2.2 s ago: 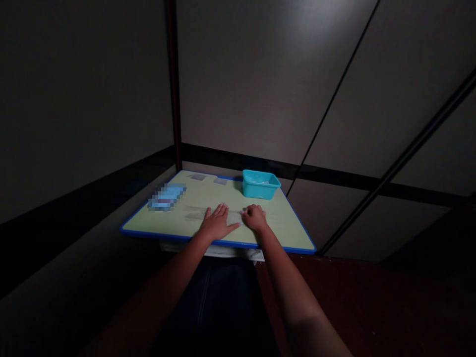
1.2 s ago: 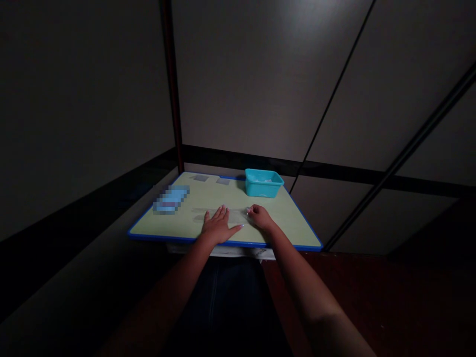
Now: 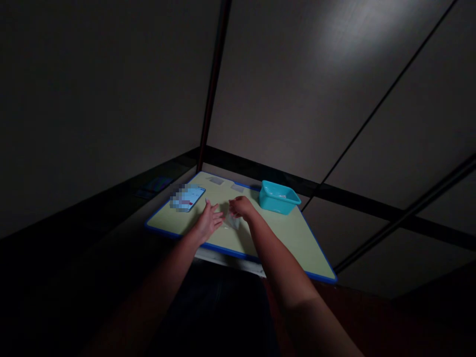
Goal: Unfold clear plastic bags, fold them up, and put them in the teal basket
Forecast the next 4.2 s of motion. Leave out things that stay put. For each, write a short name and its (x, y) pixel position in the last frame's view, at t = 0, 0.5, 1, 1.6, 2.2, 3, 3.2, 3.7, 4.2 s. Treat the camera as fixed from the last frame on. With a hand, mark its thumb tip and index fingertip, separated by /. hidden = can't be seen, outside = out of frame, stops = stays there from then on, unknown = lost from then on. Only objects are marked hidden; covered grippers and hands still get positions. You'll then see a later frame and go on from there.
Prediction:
clear plastic bag: (229, 217) (225, 219) (226, 220) (219, 218) (217, 217) (223, 219) (222, 218) (215, 219) (218, 218)
left hand: (206, 200)/(218, 204) (225, 208)/(215, 202) (221, 206)/(212, 198) (211, 207)/(211, 203) (241, 227)/(238, 217) (223, 219)/(222, 208) (216, 216)/(217, 206) (212, 216)/(212, 208) (238, 221)/(239, 210)
right hand: (227, 200)/(230, 205) (226, 200)/(223, 213) (230, 230)/(233, 213) (221, 238)/(226, 218) (225, 237)/(223, 218) (227, 231)/(227, 216) (231, 220)/(233, 207) (220, 215)/(223, 205) (226, 225)/(228, 209)

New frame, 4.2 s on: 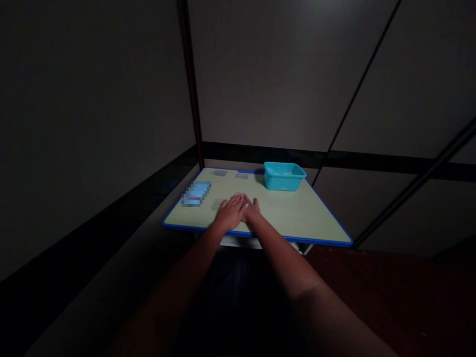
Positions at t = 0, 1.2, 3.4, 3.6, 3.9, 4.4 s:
clear plastic bag: (226, 206) (233, 208) (256, 212) (256, 212) (253, 209) (246, 205)
left hand: (244, 206)/(244, 196) (227, 207)/(225, 199) (267, 226)/(255, 208) stops
right hand: (235, 212)/(235, 197) (236, 202)/(243, 203) unknown

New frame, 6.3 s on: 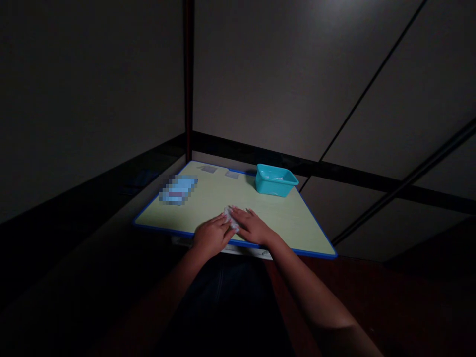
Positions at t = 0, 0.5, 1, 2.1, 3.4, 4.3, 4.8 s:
clear plastic bag: (231, 220) (236, 220) (232, 214) (229, 217) (232, 217) (238, 203) (240, 198)
left hand: (234, 230)/(232, 224) (235, 228)/(237, 214) (227, 216)/(231, 205) (231, 222)/(228, 206) (233, 216)/(228, 200) (244, 194)/(241, 196) (242, 193)/(240, 192)
right hand: (234, 228)/(229, 212) (236, 247)/(231, 225) (236, 242)/(232, 218) (238, 207)/(243, 204) (239, 212)/(237, 213) (240, 196)/(243, 196) (243, 188)/(246, 189)

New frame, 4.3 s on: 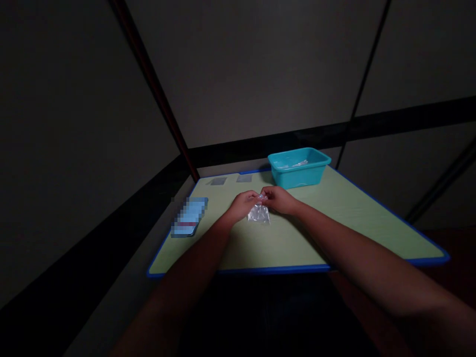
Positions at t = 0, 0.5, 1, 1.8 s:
clear plastic bag: (259, 211) (260, 205) (251, 193) (255, 187)
left hand: (262, 199)/(261, 202) (259, 199)/(257, 198) (247, 190)/(247, 186) (248, 191)/(248, 183)
right hand: (258, 203)/(262, 201) (259, 193)/(264, 192) (258, 197)/(262, 194) (261, 184)/(267, 187)

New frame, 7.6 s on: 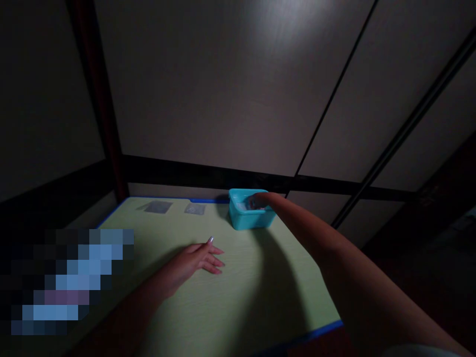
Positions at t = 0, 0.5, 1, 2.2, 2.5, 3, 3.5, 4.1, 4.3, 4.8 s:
clear plastic bag: (158, 207) (158, 207) (158, 207) (158, 207) (158, 207) (160, 208) (162, 220) (216, 237) (216, 236) (210, 249)
left hand: (215, 240)/(221, 255) (217, 243)/(222, 259) (219, 248)/(223, 263) (217, 248)/(223, 262) (213, 237)/(217, 253) (185, 220)/(197, 232) (176, 215)/(189, 225) (210, 239)/(206, 244) (205, 233)/(200, 242) (207, 239)/(202, 241)

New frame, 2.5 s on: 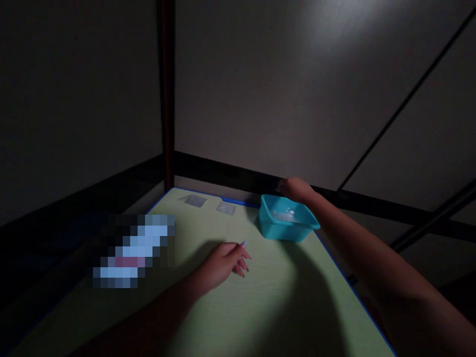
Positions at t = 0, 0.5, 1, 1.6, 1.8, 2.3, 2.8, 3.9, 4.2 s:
clear plastic bag: (196, 200) (198, 201) (198, 214) (249, 243) (250, 241) (242, 253) (237, 259) (249, 244) (246, 248)
left hand: (247, 242)/(248, 258) (222, 219)/(230, 232) (215, 212)/(224, 224) (243, 243)/(238, 246) (239, 236)/(233, 243) (241, 242)/(235, 243) (237, 234)/(230, 232) (235, 232)/(237, 234) (235, 242)/(236, 239)
right hand: (279, 191)/(279, 192) (196, 207)/(198, 194) (210, 241)/(201, 229) (254, 242)/(257, 236) (264, 236)/(263, 241) (250, 238)/(252, 257) (243, 260)/(248, 258) (266, 236)/(254, 241) (261, 238)/(251, 241)

